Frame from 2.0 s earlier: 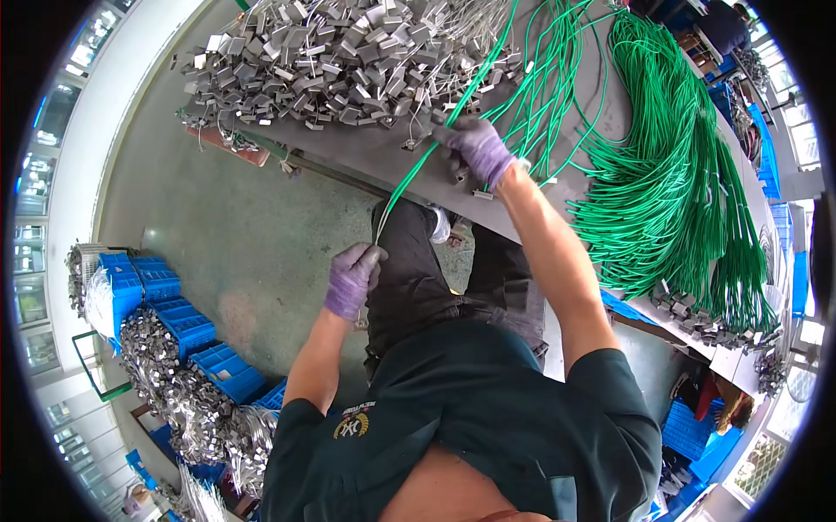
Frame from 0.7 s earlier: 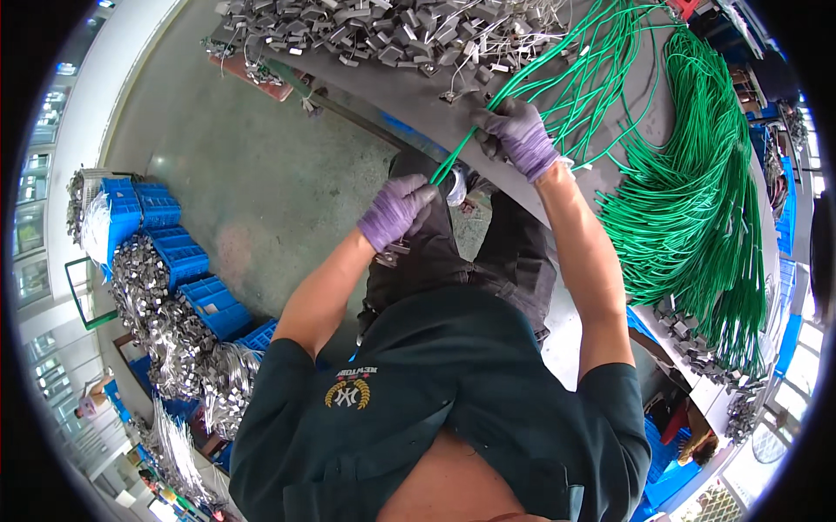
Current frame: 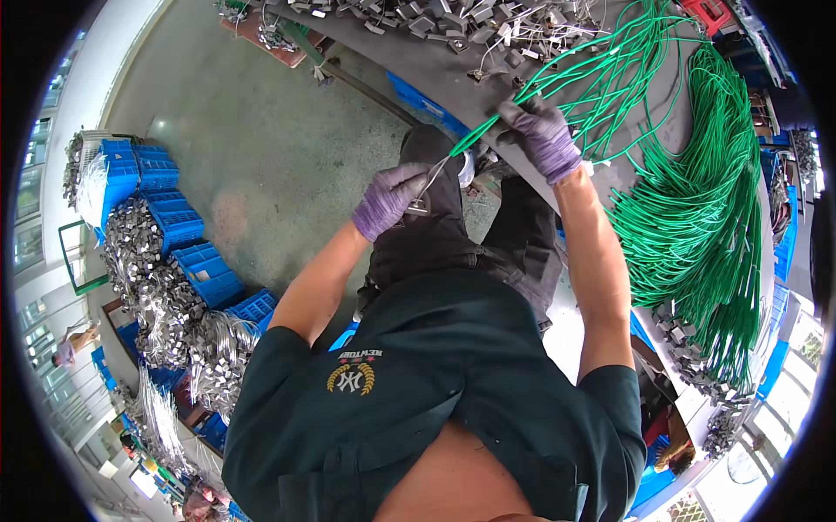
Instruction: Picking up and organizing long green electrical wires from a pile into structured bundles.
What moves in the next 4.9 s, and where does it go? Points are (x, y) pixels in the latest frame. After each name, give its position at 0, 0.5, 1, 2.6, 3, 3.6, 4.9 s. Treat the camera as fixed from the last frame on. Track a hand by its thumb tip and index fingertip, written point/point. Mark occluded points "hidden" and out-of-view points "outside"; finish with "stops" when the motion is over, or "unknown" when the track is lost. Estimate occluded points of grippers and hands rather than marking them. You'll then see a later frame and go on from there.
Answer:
pair of green-sleeved wires with metal ends: (520, 99) (514, 89) (505, 80) (504, 113) (534, 50) (576, 72) hidden
left hand: (423, 176)/(433, 173) (412, 195)/(421, 181) (369, 157)/(381, 152) (359, 184)/(363, 191) (403, 120)/(400, 132) (554, 95)/(551, 81) (415, 153)/(415, 147)
right hand: (506, 99)/(503, 107) (485, 99)/(481, 109) (470, 121)/(460, 130) (594, 54)/(572, 44) unknown

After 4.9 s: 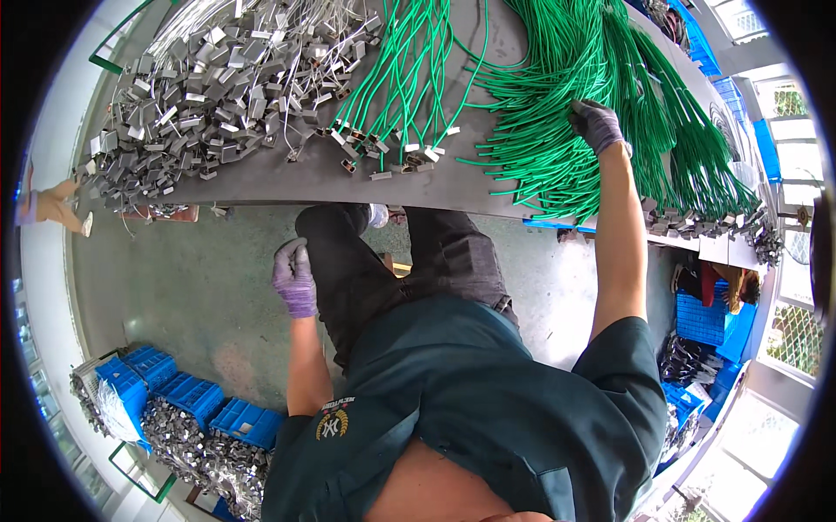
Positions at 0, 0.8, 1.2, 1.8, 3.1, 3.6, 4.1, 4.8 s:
pair of green wire sleeves: hidden (538, 89) (522, 78) (518, 81) (439, 91) (421, 104) (419, 111) (409, 114)
pair of silver wires with metal ends: hidden hidden hidden hidden (319, 265) (329, 300) (310, 309) (296, 304)
left hand: (301, 248)/(298, 242) (454, 170)/(449, 154) (452, 162)/(452, 161) (306, 120)/(291, 128) (337, 368)/(331, 360) (363, 413)/(361, 417) (336, 406)/(334, 408) (304, 373)/(309, 370)
right hand: (573, 98)/(572, 99) (522, 93)/(520, 100) (456, 138)/(452, 141) (470, 136)/(474, 133) (322, 158)/(322, 163) (296, 161)/(293, 169) (292, 165)/(290, 172) (292, 178)/(287, 183)

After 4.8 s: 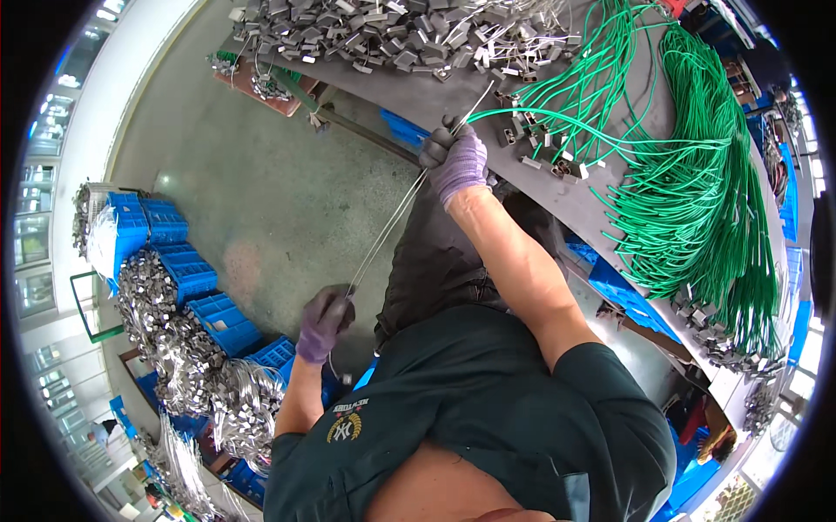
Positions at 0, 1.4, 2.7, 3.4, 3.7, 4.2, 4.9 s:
pair of green wire sleeves: (588, 128) (619, 82) (550, 35) (522, 79) (485, 104) (506, 66) (573, 72)
pair of silver wires with metal ends: (389, 228) (439, 199) (425, 195) (403, 233) (396, 238) (420, 212) (455, 187)
left hand: (348, 300)/(352, 300) (368, 289)/(373, 291) (380, 275)/(386, 275) (386, 259)/(393, 258) (393, 255)/(394, 251) (396, 255)/(398, 250) (414, 235)/(416, 237)
right hand: (455, 115)/(450, 117) (543, 84)/(528, 87) (455, 140)/(462, 162) (452, 153)/(458, 166) (437, 162)/(443, 168) (489, 125)/(484, 124) (535, 97)/(538, 105)

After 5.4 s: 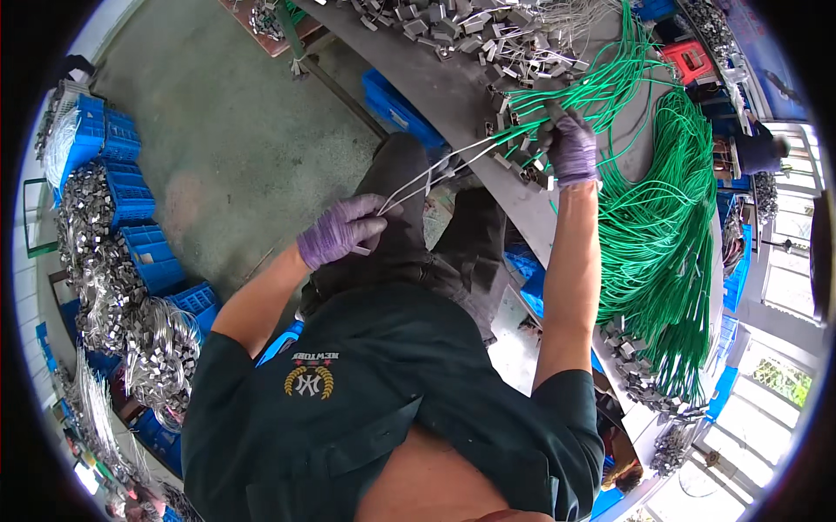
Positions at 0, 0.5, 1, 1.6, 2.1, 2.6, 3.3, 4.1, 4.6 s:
pair of green wire sleeves: (575, 111) (545, 111) (532, 111) (509, 118) (492, 101) (497, 110) (509, 139) (546, 91) hidden
pair of silver wires with metal ends: (438, 174) (419, 199) (391, 176) (388, 189) (379, 181) (390, 194) hidden hidden hidden
bundle of green wires with metal ends: (604, 94) (604, 94) (604, 94) (604, 94) (604, 94) (604, 94) (604, 94) (604, 94) (605, 113)
left hand: (384, 226)/(397, 214) (375, 239)/(407, 210) (342, 191)/(360, 185) (384, 191)/(389, 198) (376, 165)/(384, 171) (388, 175)/(400, 188) (374, 222)/(375, 208) (522, 101)/(516, 80) (569, 125)/(550, 87)
right hand: (555, 106)/(549, 112) (496, 135)/(489, 137) (479, 129)/(470, 135) (438, 156)/(438, 166) (419, 173)/(421, 175) (462, 133)/(449, 134) (546, 114)/(528, 93) (588, 172)/(584, 167) (561, 163)/(571, 166)

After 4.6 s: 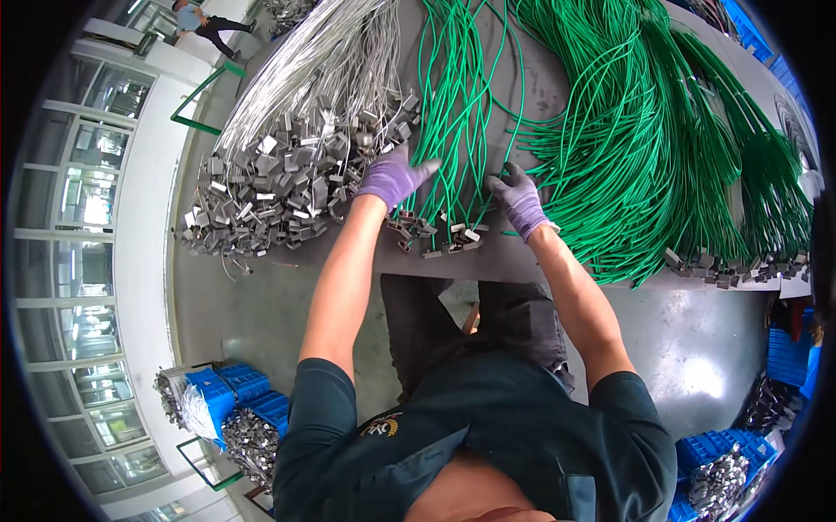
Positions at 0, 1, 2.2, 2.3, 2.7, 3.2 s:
bundle of green wires with metal ends: (451, 117) (411, 123) (302, 133) (305, 70) outside outside
left hand: (444, 164)/(412, 147) (411, 199)/(400, 196) (339, 338)/(330, 305) (346, 317)/(334, 281) (426, 152)/(371, 56) unknown
right hand: (489, 180)/(507, 162) (444, 165)/(442, 164) unknown

